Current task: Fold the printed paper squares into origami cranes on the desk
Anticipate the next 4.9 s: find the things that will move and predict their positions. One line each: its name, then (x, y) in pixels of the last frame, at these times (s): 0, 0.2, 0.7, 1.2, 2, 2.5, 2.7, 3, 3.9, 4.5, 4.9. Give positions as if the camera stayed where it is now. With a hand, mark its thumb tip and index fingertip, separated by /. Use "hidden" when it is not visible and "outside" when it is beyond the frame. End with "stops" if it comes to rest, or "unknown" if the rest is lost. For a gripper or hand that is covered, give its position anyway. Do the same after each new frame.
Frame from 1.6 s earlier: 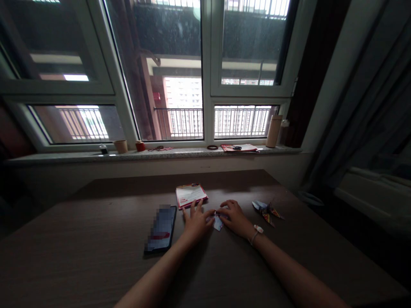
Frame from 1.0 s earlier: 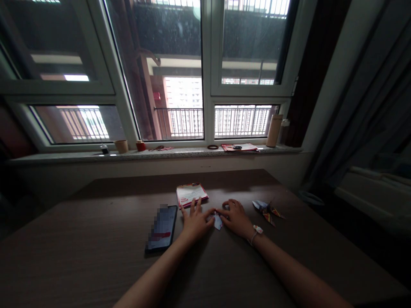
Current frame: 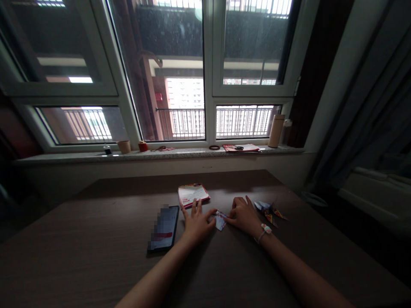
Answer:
right hand: (223, 216)/(229, 220) (225, 218)/(230, 220) (222, 219)/(219, 211) (222, 219)/(218, 210) (222, 219)/(218, 209) (221, 219)/(218, 209) (221, 219)/(218, 210) (222, 219)/(219, 209) (232, 216)/(225, 215) (226, 215)/(225, 215) (223, 214)/(225, 215)

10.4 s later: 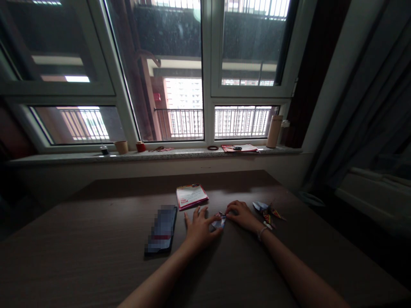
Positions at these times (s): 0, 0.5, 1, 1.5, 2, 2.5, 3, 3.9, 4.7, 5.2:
left hand: (221, 230)/(220, 219) (221, 230)/(220, 218) (221, 229)/(220, 219) (218, 226)/(217, 217) (218, 226)/(217, 217) (215, 225)/(215, 214) (218, 222)/(215, 217) (219, 225)/(215, 218) (217, 221)/(217, 215) (216, 222)/(216, 216)

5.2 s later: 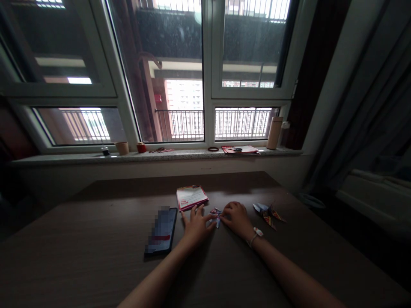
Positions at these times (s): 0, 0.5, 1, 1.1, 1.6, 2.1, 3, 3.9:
right hand: (221, 217)/(221, 217) (219, 219)/(221, 218) (218, 224)/(221, 217) (218, 227)/(221, 217) (220, 219)/(221, 217) (218, 227)/(221, 217) (220, 217)/(221, 213) (222, 211)/(221, 211)

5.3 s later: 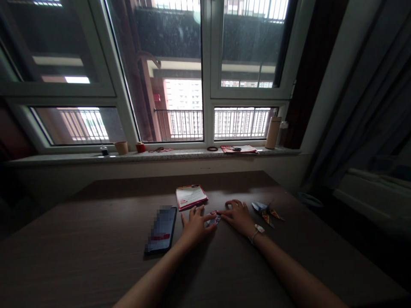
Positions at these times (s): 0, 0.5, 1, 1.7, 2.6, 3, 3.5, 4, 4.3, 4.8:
right hand: (222, 216)/(218, 211) (221, 216)/(217, 208) (223, 215)/(220, 213) (222, 218)/(220, 212) (222, 217)/(220, 216) (221, 224)/(217, 218) (220, 222)/(218, 221) (222, 219)/(221, 221) stops

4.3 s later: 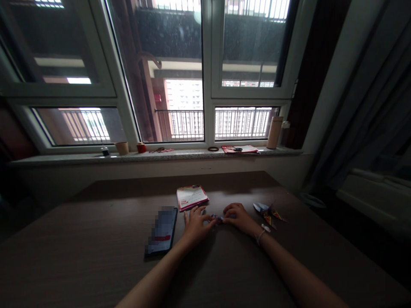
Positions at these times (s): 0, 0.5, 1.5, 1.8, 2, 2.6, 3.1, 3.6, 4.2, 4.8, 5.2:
left hand: (216, 221)/(215, 222) (216, 221)/(213, 222) (214, 222)/(213, 220) (214, 222)/(213, 221) (214, 221)/(214, 220) (214, 224)/(213, 218) (213, 223)/(212, 219) (213, 222)/(212, 219) (217, 224)/(215, 222) (217, 226)/(217, 223) (219, 229)/(218, 224)
right hand: (222, 220)/(224, 221) (221, 219)/(223, 219) (221, 219)/(224, 220) (221, 219)/(224, 221) (221, 220)/(221, 217) (217, 220)/(218, 217) (217, 220)/(219, 218) (218, 218)/(218, 218) (220, 216)/(218, 216) (222, 216)/(220, 215) (223, 213)/(224, 212)

